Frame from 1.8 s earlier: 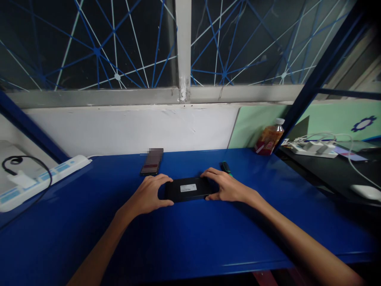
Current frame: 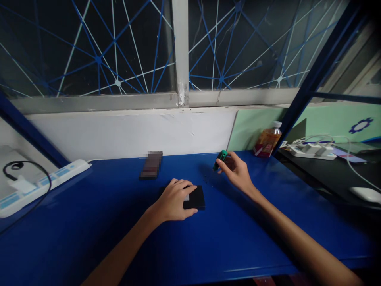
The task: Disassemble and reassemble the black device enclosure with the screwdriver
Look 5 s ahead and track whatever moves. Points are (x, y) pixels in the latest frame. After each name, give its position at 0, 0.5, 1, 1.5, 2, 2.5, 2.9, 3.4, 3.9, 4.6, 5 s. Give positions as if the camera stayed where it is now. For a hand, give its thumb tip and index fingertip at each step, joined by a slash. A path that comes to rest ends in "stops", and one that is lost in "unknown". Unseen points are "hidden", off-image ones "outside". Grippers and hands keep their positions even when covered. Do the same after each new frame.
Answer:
black device enclosure: (183, 199) (182, 199) (182, 199) (182, 199) (183, 198) (183, 186) stops
green and black screwdriver: (219, 162) (214, 168) (213, 168) (214, 169) (217, 167) (225, 160) (225, 158) (224, 159) (223, 159) (224, 163) (224, 163)
left hand: (198, 211)/(199, 189) (200, 196)/(199, 192) (197, 191)/(198, 194) (196, 191)/(197, 194) (204, 217)/(200, 182) (198, 196)/(193, 168) (199, 197)/(194, 168) (198, 196)/(195, 169) (198, 198)/(194, 170) stops
right hand: (219, 161)/(220, 157) (219, 159)/(219, 160) (219, 160)/(219, 160) (218, 163)/(219, 162) (221, 161)/(225, 160) (232, 154)/(236, 154) (232, 154)/(236, 154) (231, 155)/(234, 155) (232, 156)/(234, 152) (229, 155)/(232, 151) (226, 156)/(229, 155)

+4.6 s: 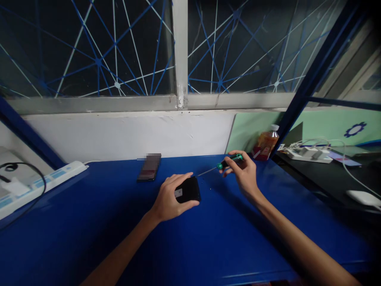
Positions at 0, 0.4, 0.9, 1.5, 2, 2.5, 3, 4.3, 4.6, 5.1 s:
black device enclosure: (181, 191) (181, 192) (181, 194) (178, 198) stops
green and black screwdriver: (223, 166) (222, 166) (221, 172) (218, 181) stops
left hand: (197, 202)/(194, 174) (197, 202)/(194, 174) (197, 206)/(197, 177) (195, 211)/(197, 181) (194, 211)/(197, 183) (194, 210)/(196, 183) (194, 211)/(196, 184) (195, 210)/(196, 186) stops
right hand: (228, 158)/(230, 154) (225, 159)/(227, 158) (225, 162)/(225, 167) (222, 178)/(224, 180) (221, 180)/(224, 181) (221, 180)/(225, 179) (222, 178)/(224, 181) (223, 181)/(225, 178) (223, 176)/(228, 183) (222, 177)/(228, 185)

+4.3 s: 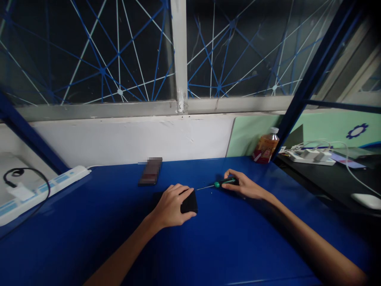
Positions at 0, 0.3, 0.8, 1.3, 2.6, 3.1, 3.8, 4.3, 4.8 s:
green and black screwdriver: (218, 184) (218, 185) (219, 185) (219, 185) (219, 186) (219, 186) (224, 179) (222, 181) (217, 188)
left hand: (196, 215)/(197, 190) (196, 215)/(195, 192) (196, 215)/(195, 192) (196, 214)/(196, 191) (196, 214)/(197, 191) (196, 214)/(197, 188) (195, 214)/(198, 186) (197, 213)/(198, 187) (194, 198)/(195, 193)
right hand: (224, 184)/(226, 181) (223, 180)/(229, 187) (223, 180)/(229, 189) (222, 180)/(228, 187) (223, 187)/(225, 182) (222, 189)/(224, 184) (226, 176)/(231, 182) (225, 178)/(229, 185) (219, 184)/(221, 190)

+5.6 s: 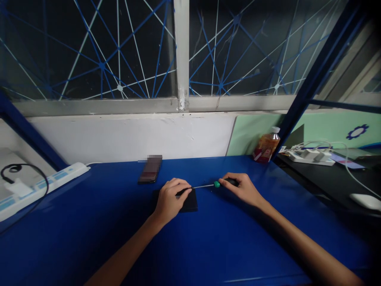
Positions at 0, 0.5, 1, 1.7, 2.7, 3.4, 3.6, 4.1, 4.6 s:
black device enclosure: (176, 200) (176, 200) (176, 200) (177, 199) (178, 192) (178, 193) stops
left hand: (189, 189)/(193, 188) (191, 190)/(194, 190) (192, 191)/(196, 194) (196, 209)/(196, 183) (194, 201)/(191, 175) (194, 203)/(192, 177) (194, 203)/(192, 177) (195, 205)/(192, 178) (194, 205)/(193, 181)
right hand: (221, 181)/(223, 187) (221, 181)/(222, 187) (222, 182)/(223, 184) (224, 180)/(225, 182) (226, 184)/(227, 183) (226, 184)/(230, 189) (227, 191)/(228, 183) (227, 191)/(228, 182) (224, 193)/(225, 188)

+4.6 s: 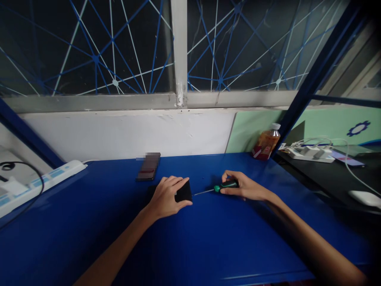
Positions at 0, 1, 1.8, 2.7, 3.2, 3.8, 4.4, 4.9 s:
right hand: (222, 191)/(224, 186) (220, 197)/(222, 187) (219, 191)/(223, 194) (221, 198)/(222, 190) stops

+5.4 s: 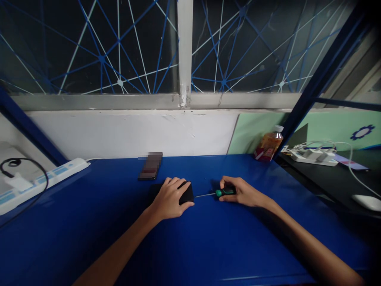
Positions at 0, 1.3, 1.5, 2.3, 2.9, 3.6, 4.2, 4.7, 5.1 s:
black device enclosure: (175, 194) (175, 194) (175, 194) (176, 193) (175, 193) (178, 193) (177, 202) (180, 201) (180, 199)
green and black screwdriver: (219, 192) (219, 194) (219, 196) (218, 193) (234, 182) (231, 185) (230, 184) (230, 184) (227, 183)
left hand: (194, 203)/(193, 184) (193, 203)/(192, 184) (194, 203)/(193, 184) (193, 203)/(192, 184) (191, 203)/(192, 184) (190, 193)/(186, 183) (169, 196)/(195, 191) (169, 205)/(187, 186) (185, 201)/(181, 187)
right hand: (221, 200)/(223, 191) (220, 197)/(219, 196) (219, 193)/(222, 200) (218, 195)/(218, 196) (231, 180)/(242, 186) (229, 182)/(238, 187) (228, 181)/(237, 188) (228, 181)/(238, 187) (226, 181)/(235, 190)

